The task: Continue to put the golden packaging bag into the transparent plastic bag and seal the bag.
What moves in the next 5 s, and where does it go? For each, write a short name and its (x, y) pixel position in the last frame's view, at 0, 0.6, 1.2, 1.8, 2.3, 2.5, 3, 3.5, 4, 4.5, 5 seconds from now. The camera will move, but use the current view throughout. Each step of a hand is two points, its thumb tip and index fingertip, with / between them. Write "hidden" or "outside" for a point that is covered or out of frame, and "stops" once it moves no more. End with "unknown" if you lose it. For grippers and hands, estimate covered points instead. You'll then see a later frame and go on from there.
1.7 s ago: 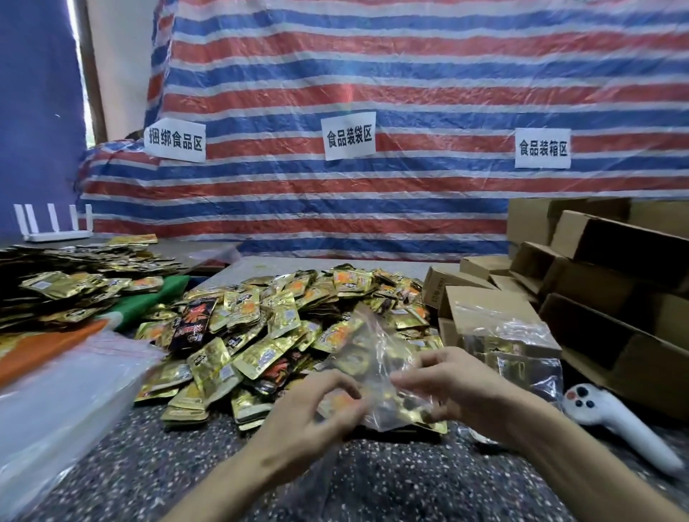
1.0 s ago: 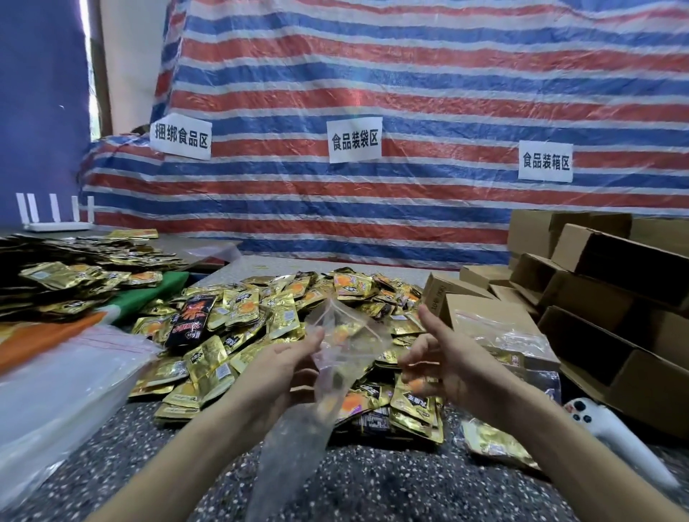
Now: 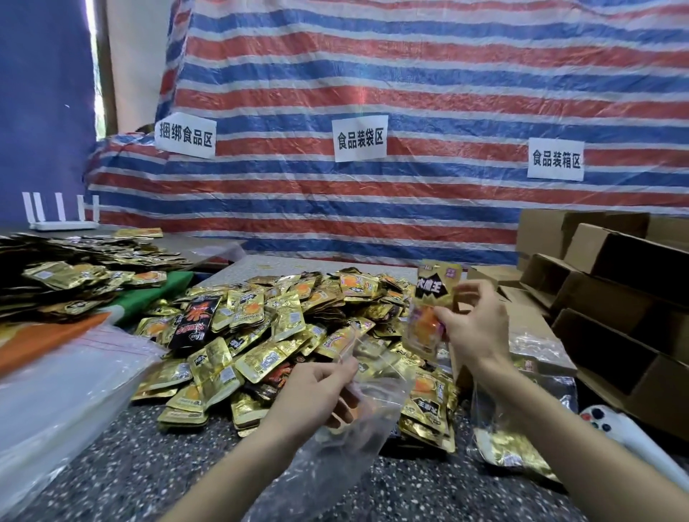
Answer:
clear zip bag: (339, 436) (343, 431) (358, 430) (364, 413) (367, 412) (368, 412) (349, 426) (347, 429) (333, 431) (363, 397) (373, 400)
bundle of gold snack packets with orange picture: (431, 309) (412, 317) (395, 339) (361, 463) (367, 460) (368, 456) (337, 465) (338, 462) (320, 487) (394, 414) (399, 427)
bundle of gold snack packets: (427, 407) (427, 407) (427, 407) (427, 407) (434, 408) (441, 363) (447, 291) (398, 317) (329, 440) (341, 435) (346, 447)
left hand: (357, 357)/(360, 399) (344, 330)/(366, 383) (348, 319)/(354, 373) (335, 293)/(335, 354) (335, 305)/(341, 359) (339, 313)/(348, 367) (339, 322)/(355, 369) (333, 311)/(346, 369) (329, 288)/(354, 342) (299, 333)/(317, 347) (311, 314)/(320, 311)
right hand: (437, 306)/(452, 286) (413, 333)/(430, 330) (402, 362)/(408, 340) (413, 397)/(393, 362) (433, 395)/(405, 371) (451, 349)/(432, 343) (495, 299)/(474, 293) (437, 290)/(419, 309) (354, 365)/(361, 352) (388, 341)/(378, 335) (427, 344)/(413, 339)

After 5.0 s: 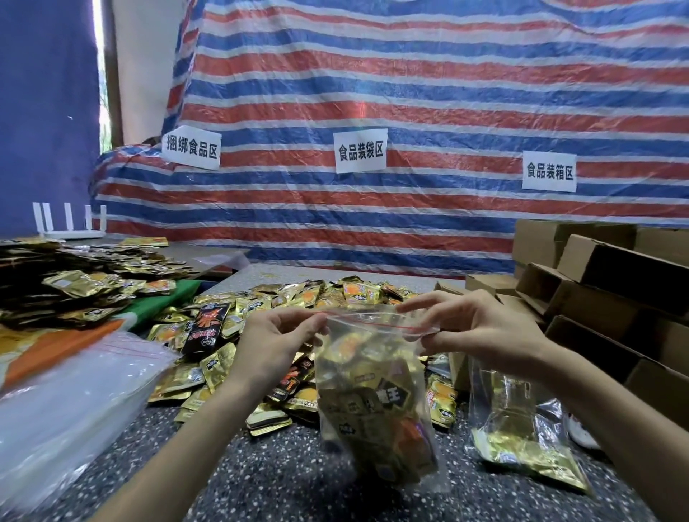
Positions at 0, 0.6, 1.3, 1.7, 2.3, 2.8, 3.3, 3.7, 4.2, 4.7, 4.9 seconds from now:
clear zip bag: (377, 398) (379, 399) (372, 398) (371, 403) (363, 408) (369, 407) (365, 404) (368, 402) (372, 401) (381, 403) (386, 403)
bundle of gold snack packets with orange picture: (401, 422) (407, 429) (400, 429) (397, 430) (388, 430) (395, 431) (393, 429) (399, 429) (402, 427) (412, 427) (416, 428)
bundle of gold snack packets: (358, 425) (356, 426) (350, 429) (350, 431) (342, 434) (346, 435) (349, 433) (351, 430) (353, 430) (357, 430) (360, 429)
left hand: (320, 320)/(328, 317) (321, 315)/(324, 312) (324, 318)/(325, 318) (330, 320)/(332, 320) (328, 323)/(333, 326) (333, 324)/(335, 326) (331, 316)/(328, 323) (327, 313)/(323, 324) (324, 313)/(321, 321) (329, 313)/(325, 319) (331, 312)/(326, 317)
right hand: (426, 346)/(413, 342) (442, 327)/(426, 315) (418, 315)/(405, 302) (335, 324)/(341, 321) (328, 321)/(333, 323) (344, 322)/(344, 325) (338, 316)/(354, 324) (372, 322)/(381, 328) (416, 328)/(421, 335) (443, 336)/(448, 343) (452, 338)/(458, 346)

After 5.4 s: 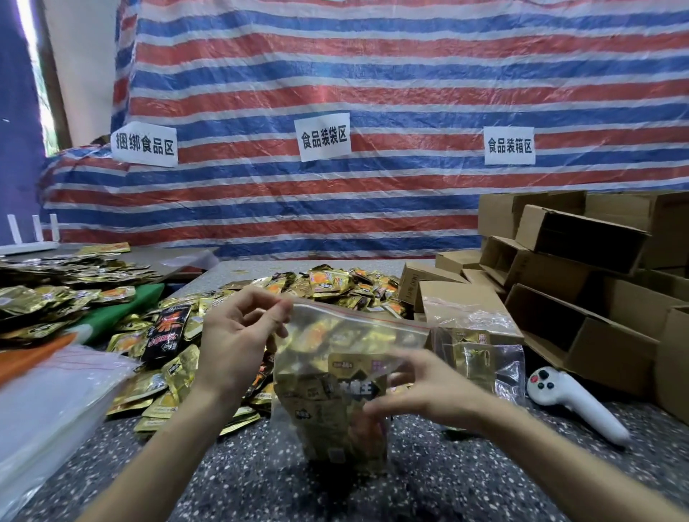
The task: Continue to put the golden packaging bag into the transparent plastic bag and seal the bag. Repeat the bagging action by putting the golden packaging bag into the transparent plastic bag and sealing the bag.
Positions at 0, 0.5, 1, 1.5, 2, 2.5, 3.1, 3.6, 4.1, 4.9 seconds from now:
clear zip bag: (342, 387) (441, 363) (480, 398) (477, 386) stops
bundle of gold snack packets with orange picture: (361, 411) (465, 382) (495, 407) (472, 396) (472, 396) (472, 396) (472, 396) (472, 396) hidden hidden
bundle of gold snack packets: (314, 418) (424, 385) (469, 412) (464, 398) stops
clear zip bag: hidden hidden hidden hidden outside (57, 391) (287, 400) (272, 421) (296, 368) (288, 353)
left hand: (290, 304)/(289, 312) (347, 327)/(353, 312) (347, 364)/(356, 359) (193, 387)/(196, 381) (40, 427)/(45, 431) (140, 316)/(138, 332) (333, 409)/(332, 402) (315, 373)/(317, 408) (320, 311)/(315, 329) (265, 320)/(281, 309)
right hand: (362, 408)/(358, 361) (456, 344)/(448, 332) (481, 350)/(514, 316) (322, 382)/(322, 368) (346, 386)/(339, 379) (346, 377)/(347, 371) (336, 373)/(338, 387) (319, 403)/(325, 404) (318, 322)/(325, 339) (328, 300)/(333, 320)

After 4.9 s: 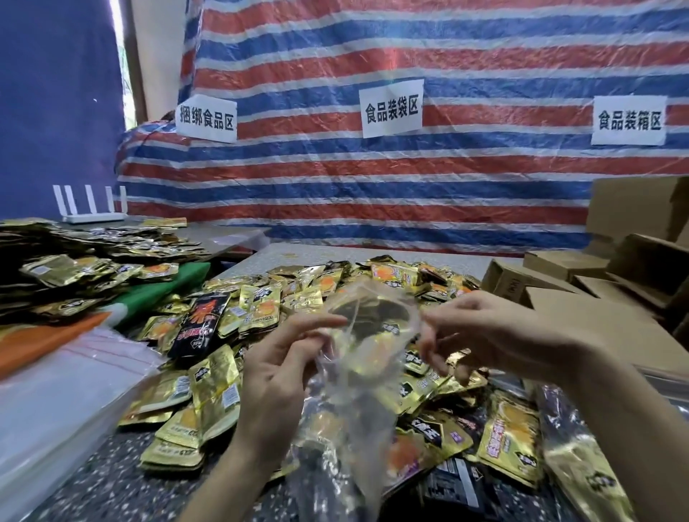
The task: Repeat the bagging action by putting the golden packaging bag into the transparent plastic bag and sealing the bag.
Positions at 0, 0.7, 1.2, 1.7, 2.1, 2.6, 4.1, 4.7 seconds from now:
clear zip bag: (350, 398) (353, 426) (343, 437) (362, 427) (355, 407) (350, 415) (351, 425) (341, 440)
bundle of gold snack packets: hidden (390, 310) (417, 287) (373, 377) (353, 440) (347, 452) (342, 460) (332, 470)
bundle of gold snack packets: hidden hidden hidden hidden hidden (431, 389) (423, 241) (356, 311)
left hand: (318, 338)/(343, 325) (372, 377)/(342, 380) (376, 374)/(342, 375) (351, 347)/(361, 338) (319, 334)/(326, 316) (331, 335)/(334, 320) (335, 344)/(344, 327) (330, 337)/(338, 317)
right hand: (417, 319)/(421, 350) (379, 313)/(379, 312) (445, 264)/(432, 286) (379, 341)/(392, 325) (418, 294)/(389, 295) (415, 397)/(386, 386) (419, 231)/(412, 238) (348, 342)/(351, 309)

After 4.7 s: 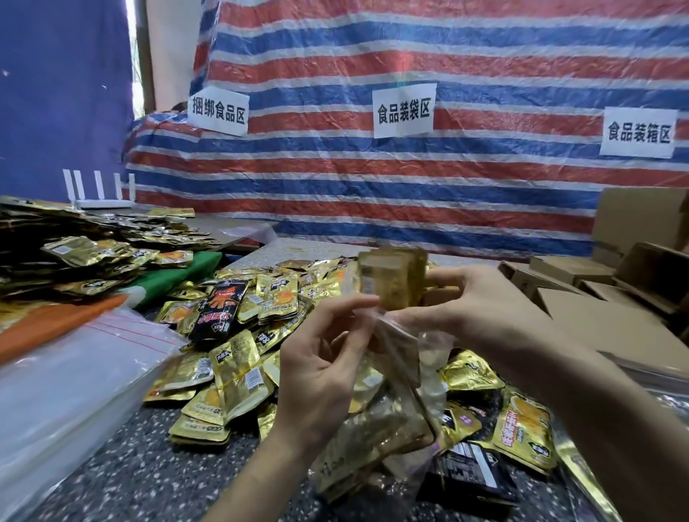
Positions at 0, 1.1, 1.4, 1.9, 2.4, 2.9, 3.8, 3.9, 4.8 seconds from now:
clear zip bag: (379, 414) (360, 378) (374, 375) (389, 383) (339, 397) (327, 384) (356, 386) (376, 389) (425, 400)
bundle of gold snack packets: (371, 441) (380, 428) (400, 426) (423, 433) (390, 437) (390, 427) (409, 427) (416, 430) (432, 446)
bundle of gold snack packets: (392, 296) (318, 430) (327, 431) (352, 437) (333, 441) (332, 437) (340, 437) (348, 440) (350, 449)
left hand: (367, 319)/(377, 300) (303, 280)/(312, 279) (298, 279)/(311, 275) (320, 289)/(322, 290) (329, 293)/(337, 294) (345, 293)/(347, 294) (332, 289)/(353, 308) (335, 289)/(350, 308) (301, 286)/(329, 295)
right hand: (386, 324)/(384, 295) (432, 316)/(427, 312) (461, 290)/(438, 296) (465, 293)/(458, 313) (361, 313)/(364, 247) (336, 294)/(345, 303) (344, 302)/(354, 313) (361, 304)/(368, 317) (470, 324)/(481, 333)

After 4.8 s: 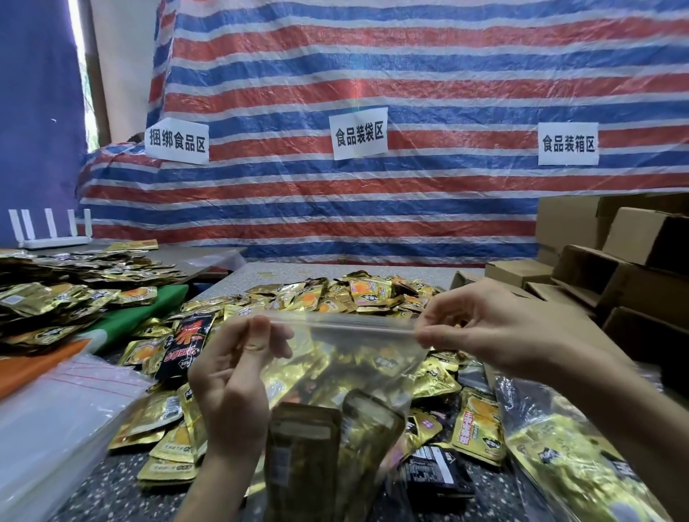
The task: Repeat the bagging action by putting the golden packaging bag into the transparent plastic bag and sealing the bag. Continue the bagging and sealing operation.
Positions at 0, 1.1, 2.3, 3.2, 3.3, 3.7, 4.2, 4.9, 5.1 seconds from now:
clear zip bag: (334, 414) (375, 397) (544, 385) stops
bundle of gold snack packets: (366, 452) (399, 445) (544, 424) stops
bundle of gold snack packets: (301, 465) (336, 444) (500, 375) stops
clear zip bag: hidden hidden hidden (27, 465) (30, 453) (254, 330) (333, 395) (348, 421) (358, 417)
left hand: (257, 319)/(282, 325) (276, 312)/(289, 309) (350, 368)/(349, 353) (82, 401)/(57, 429) (58, 377)/(43, 399) (315, 314)/(317, 311) (393, 393)/(388, 400) (391, 379)/(380, 406) (375, 385)/(369, 397)
right hand: (409, 338)/(418, 346) (376, 425)/(379, 412) (361, 357)/(361, 339) (388, 385)/(382, 373) (389, 384)/(383, 372) (420, 342)/(406, 364) (397, 360)/(400, 391) (385, 404)/(391, 411) (399, 386)/(401, 405)

